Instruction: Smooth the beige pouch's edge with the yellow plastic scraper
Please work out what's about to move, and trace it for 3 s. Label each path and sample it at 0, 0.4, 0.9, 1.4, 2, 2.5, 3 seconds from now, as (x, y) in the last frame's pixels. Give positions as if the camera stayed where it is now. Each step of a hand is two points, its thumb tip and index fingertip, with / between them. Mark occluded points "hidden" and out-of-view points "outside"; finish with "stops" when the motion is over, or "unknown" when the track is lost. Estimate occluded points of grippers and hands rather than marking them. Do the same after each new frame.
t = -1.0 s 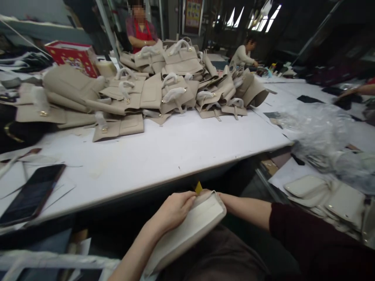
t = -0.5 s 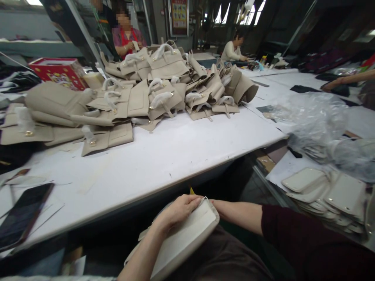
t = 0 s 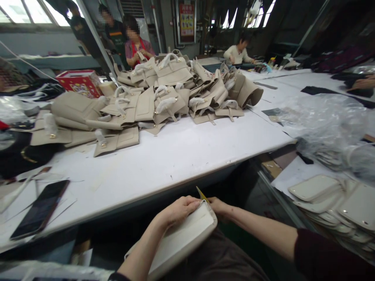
beige leather pouch: (179, 238) (178, 240) (180, 238) (179, 238) (179, 240) (177, 241) (174, 247)
yellow plastic scraper: (203, 197) (219, 205) (213, 200) (212, 201) (214, 202) (215, 206) (216, 219)
left hand: (203, 203)/(206, 206) (202, 207)/(199, 195) (202, 207)/(202, 191) (201, 205)/(202, 200) (200, 206)/(197, 212) (202, 205)/(195, 214) (203, 205)/(200, 216)
right hand: (201, 203)/(204, 207) (226, 214)/(226, 214) (198, 192)/(208, 189) (197, 192)/(207, 190) (197, 194)/(208, 192) (199, 195)/(209, 195) (201, 202)/(209, 205)

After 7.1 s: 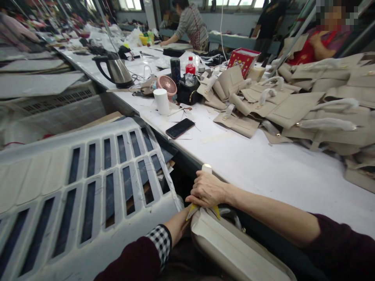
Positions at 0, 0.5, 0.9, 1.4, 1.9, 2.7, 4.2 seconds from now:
yellow plastic scraper: (210, 205) (211, 205) (211, 206) (213, 208) (220, 212) (232, 217) (205, 202)
right hand: (187, 201)/(200, 198) (188, 201)/(201, 201) (189, 200)/(201, 202) (191, 199)/(202, 202) (196, 199)/(207, 206) (219, 190)/(226, 210) (202, 210)/(197, 200)

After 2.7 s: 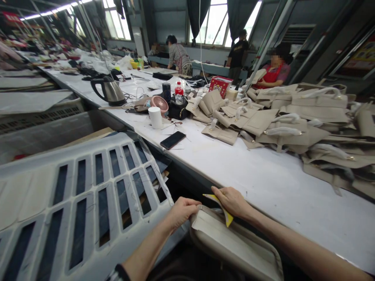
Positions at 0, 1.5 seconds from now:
yellow plastic scraper: (224, 209) (200, 201)
right hand: (212, 187)/(219, 206) (199, 208)/(194, 201)

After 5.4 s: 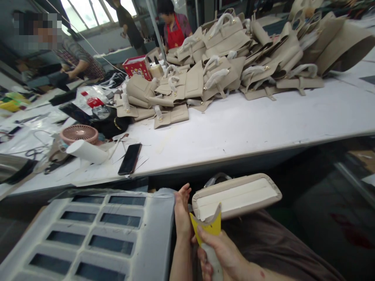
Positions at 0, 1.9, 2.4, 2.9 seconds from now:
beige leather pouch: (236, 197) (249, 193) (241, 205) (241, 202)
yellow plastic scraper: hidden hidden (257, 133) (248, 131)
left hand: (182, 192)/(202, 192) (215, 179)/(202, 168) (192, 214)/(190, 199) (201, 223)/(192, 203)

